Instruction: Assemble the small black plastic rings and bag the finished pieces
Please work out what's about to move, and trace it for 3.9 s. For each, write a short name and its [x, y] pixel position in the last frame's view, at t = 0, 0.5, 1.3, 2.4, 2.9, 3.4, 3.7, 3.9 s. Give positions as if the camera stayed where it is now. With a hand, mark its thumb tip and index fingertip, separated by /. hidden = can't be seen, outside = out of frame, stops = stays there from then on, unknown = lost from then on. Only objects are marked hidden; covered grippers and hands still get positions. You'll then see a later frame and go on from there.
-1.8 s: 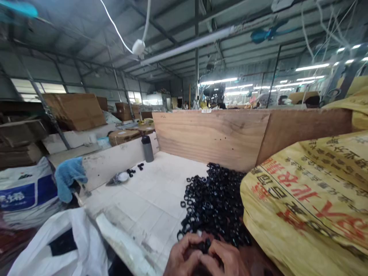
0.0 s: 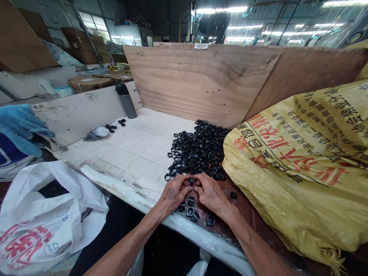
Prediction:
black plastic ring assembly: [191, 182] [188, 184] [188, 183] [186, 183] [186, 183] stops
left hand: [190, 187]/[192, 178] [189, 188]/[190, 182] [187, 186]/[186, 179] [187, 187]/[186, 181] [186, 188]/[186, 181] [186, 187]/[185, 181] [186, 188]/[184, 182] [184, 185]/[183, 178]
right hand: [199, 187]/[192, 182] [202, 182]/[196, 181] [193, 184]/[191, 180] [190, 183]/[189, 180] [191, 182]/[188, 181] [193, 184]/[187, 181] [193, 183]/[188, 180] [196, 179]/[193, 176]

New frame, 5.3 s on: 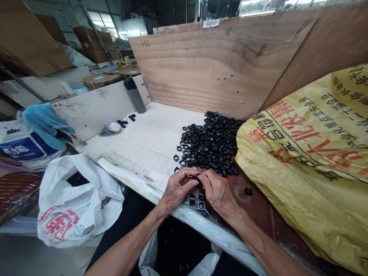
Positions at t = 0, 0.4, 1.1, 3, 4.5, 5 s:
black plastic ring assembly: [196, 178] [197, 175] [197, 176] [196, 175] [202, 200] hidden
left hand: [198, 181]/[198, 176] [197, 179]/[197, 174] [196, 179]/[196, 173] [196, 181]/[197, 178] [194, 193]/[191, 196] [191, 179]/[186, 164]
right hand: [203, 176]/[200, 182] [202, 177]/[197, 177] [202, 178]/[198, 175] [199, 175]/[199, 181] [230, 176]/[233, 182] [230, 183]/[227, 179]

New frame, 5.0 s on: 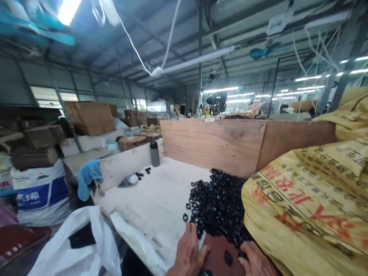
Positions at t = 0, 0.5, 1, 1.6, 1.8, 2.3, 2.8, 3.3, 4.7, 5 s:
black plastic ring assembly: hidden hidden [200, 238] [208, 244] [209, 244] [209, 241] [212, 240] stops
left hand: [201, 246]/[196, 225] [210, 252]/[199, 222] [201, 244]/[200, 234] [208, 251]/[208, 237] [210, 251]/[208, 239] [208, 248]/[210, 242] [211, 244]/[213, 238] stops
right hand: [244, 255]/[240, 249] [231, 257]/[223, 255] [225, 248]/[222, 246] [214, 246]/[212, 238] [214, 246]/[211, 242] [212, 243]/[211, 243] [216, 242]/[214, 240] [216, 241]/[216, 247] [215, 241]/[214, 240] [216, 241]/[214, 242]

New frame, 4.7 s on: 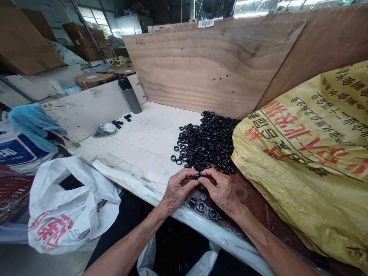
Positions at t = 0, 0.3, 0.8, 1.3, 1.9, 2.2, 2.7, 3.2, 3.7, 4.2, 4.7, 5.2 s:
black plastic ring assembly: [201, 207] [201, 207] [201, 207] [201, 207] [201, 207] [201, 207] [201, 207] [201, 207] [201, 207] [200, 221] hidden hidden
black plastic ring assembly: [198, 176] [198, 177] [198, 176] [197, 177] [198, 175] [196, 175] [199, 177] [200, 180] [199, 188] hidden hidden hidden
left hand: [198, 181]/[198, 175] [198, 181]/[199, 175] [198, 180]/[198, 174] [199, 181]/[199, 176] [197, 179]/[197, 174] [197, 179]/[196, 173] [199, 182]/[199, 176] [199, 183]/[200, 178] [200, 194]/[207, 187] [194, 232]/[199, 213] [173, 212]/[172, 208] [197, 183]/[195, 177]
right hand: [201, 178]/[201, 176] [203, 178]/[201, 178] [203, 178]/[200, 177] [203, 175]/[201, 176] [203, 178]/[205, 187] [201, 180]/[203, 183] [202, 177]/[202, 181] [202, 180]/[203, 179] [212, 199]/[215, 190] [197, 233]/[194, 214] [224, 200]/[227, 191] [213, 182]/[209, 175]

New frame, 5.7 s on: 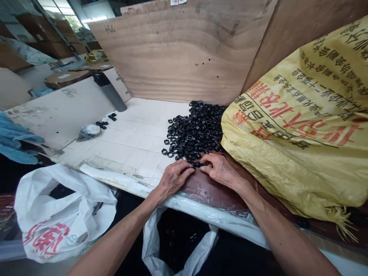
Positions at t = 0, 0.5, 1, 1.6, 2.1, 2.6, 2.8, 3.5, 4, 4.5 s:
black plastic ring assembly: hidden [191, 172] [190, 167] [189, 168] [188, 166] [188, 167] [187, 165] [188, 166] [187, 166] [186, 187]
left hand: [191, 169]/[193, 169] [193, 177]/[192, 169] [191, 170]/[189, 165] [190, 173]/[190, 167] [188, 172]/[189, 166] [187, 170]/[188, 165] [186, 169]/[187, 163] [189, 170]/[189, 164] [188, 170]/[189, 164] [186, 184]/[188, 180]
right hand: [203, 168]/[200, 165] [205, 171]/[201, 171] [194, 169]/[193, 166] [193, 166]/[197, 174] [193, 167]/[195, 174] [193, 166]/[195, 173] [192, 168]/[197, 178] [193, 168]/[193, 171] [193, 168]/[192, 168] [192, 170]/[195, 176]

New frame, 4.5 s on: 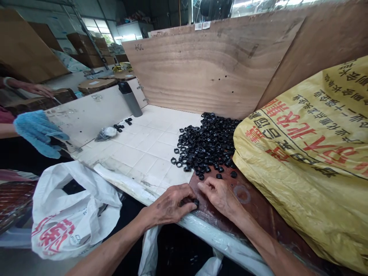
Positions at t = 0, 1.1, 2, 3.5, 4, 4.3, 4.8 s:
black plastic ring assembly: hidden [192, 181] [197, 181] [200, 184] [197, 179] stops
left hand: [195, 199]/[197, 195] [193, 184]/[195, 178] [198, 186]/[197, 179] [202, 188]/[202, 180] [199, 184]/[198, 178] [199, 185]/[198, 178] [200, 188]/[198, 180]
right hand: [201, 184]/[204, 191] [203, 186]/[197, 182] [202, 182]/[198, 179] [204, 178]/[205, 187] [202, 183]/[201, 187] [200, 185]/[206, 191] [201, 185]/[201, 185]

